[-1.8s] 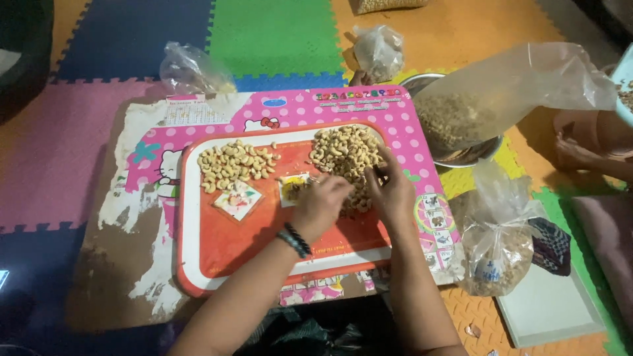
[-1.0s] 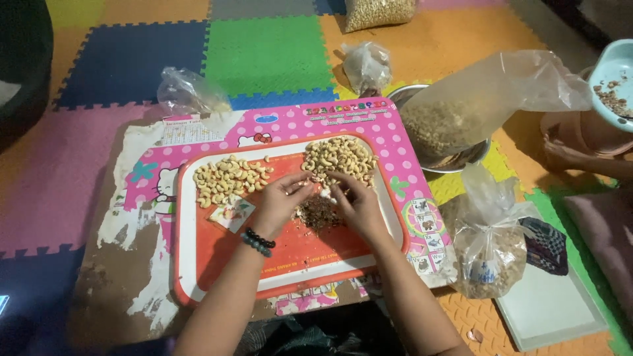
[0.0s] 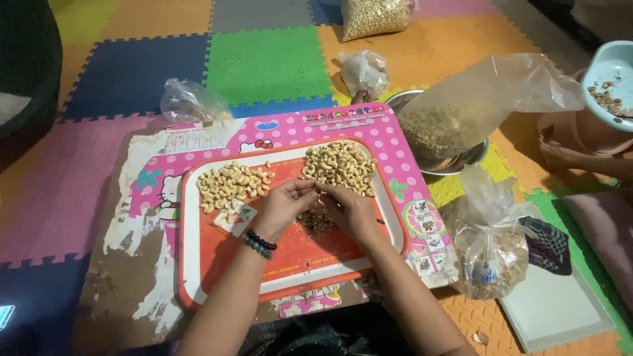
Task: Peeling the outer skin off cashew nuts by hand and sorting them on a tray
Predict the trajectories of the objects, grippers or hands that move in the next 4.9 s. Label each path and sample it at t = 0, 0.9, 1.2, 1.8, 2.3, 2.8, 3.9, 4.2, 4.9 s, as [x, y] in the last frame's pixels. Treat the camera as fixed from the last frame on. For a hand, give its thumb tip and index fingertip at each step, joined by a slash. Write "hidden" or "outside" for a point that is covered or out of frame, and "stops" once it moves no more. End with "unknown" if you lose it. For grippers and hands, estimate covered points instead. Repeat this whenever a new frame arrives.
left hand: [317, 193]/[315, 181] [320, 196]/[314, 180] [321, 195]/[315, 181] [319, 194]/[309, 182] [318, 192]/[314, 182] [315, 190]/[312, 182] [310, 180]/[316, 183] stops

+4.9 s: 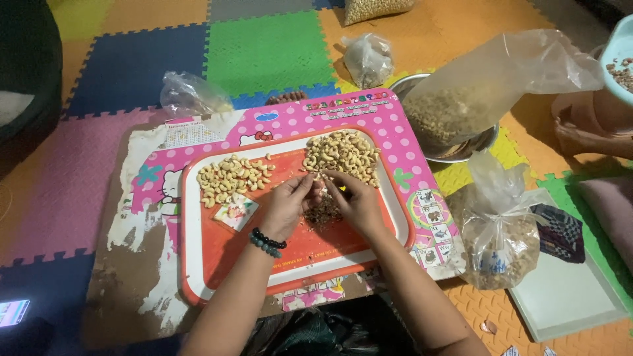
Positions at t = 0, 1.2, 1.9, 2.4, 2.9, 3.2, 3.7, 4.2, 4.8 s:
left hand: [310, 173]/[317, 179] [290, 168]/[290, 172] [329, 208]/[336, 201] [317, 181]/[314, 174] [315, 177]/[317, 168] [312, 178]/[314, 171] [310, 178]/[314, 175] [312, 176]/[316, 174] [315, 181]/[319, 177]
right hand: [327, 184]/[326, 172] [347, 171]/[346, 161] [351, 166]/[351, 156] [326, 185]/[322, 171] [322, 184]/[317, 167] [324, 188]/[318, 172] [326, 189]/[321, 177] [323, 188]/[319, 173] [330, 182]/[322, 176]

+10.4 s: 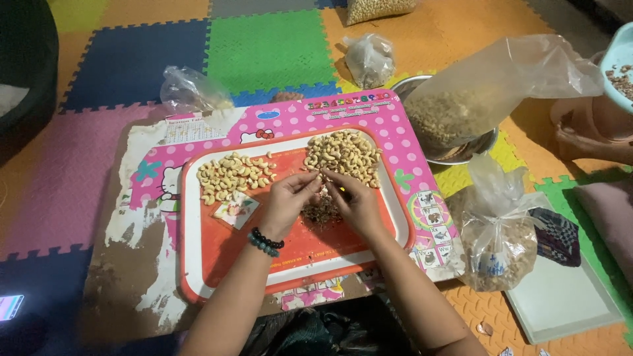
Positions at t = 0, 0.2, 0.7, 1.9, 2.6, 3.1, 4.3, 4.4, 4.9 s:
right hand: [328, 186]/[325, 171] [326, 186]/[322, 172] [329, 183]/[323, 174] [332, 183]/[327, 171] [332, 182]/[327, 173] [339, 180]/[336, 167] [332, 187]/[329, 173] [330, 187]/[326, 173] [326, 191]/[322, 174]

